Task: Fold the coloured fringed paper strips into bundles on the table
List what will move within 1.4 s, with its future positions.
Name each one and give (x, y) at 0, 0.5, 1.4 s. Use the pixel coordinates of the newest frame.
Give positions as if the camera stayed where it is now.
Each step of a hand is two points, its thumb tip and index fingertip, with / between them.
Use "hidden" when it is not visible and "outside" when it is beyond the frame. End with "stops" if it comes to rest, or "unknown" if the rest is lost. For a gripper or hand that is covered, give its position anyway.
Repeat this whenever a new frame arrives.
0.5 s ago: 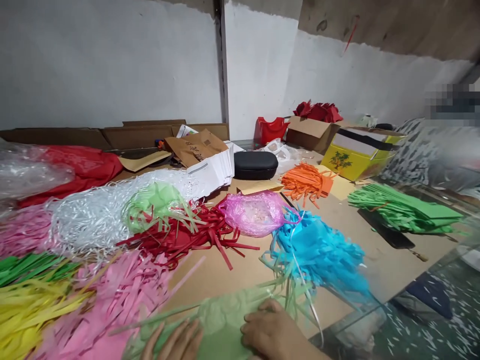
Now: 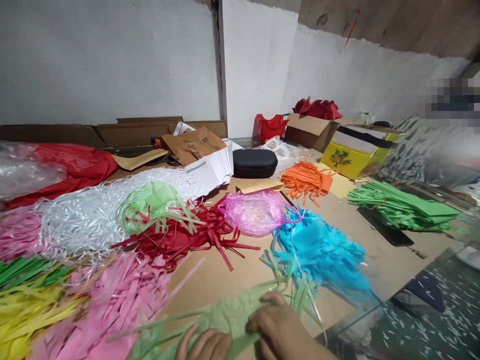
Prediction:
right hand: (263, 338)/(250, 335) (247, 297)/(248, 303) (249, 291)/(249, 293)

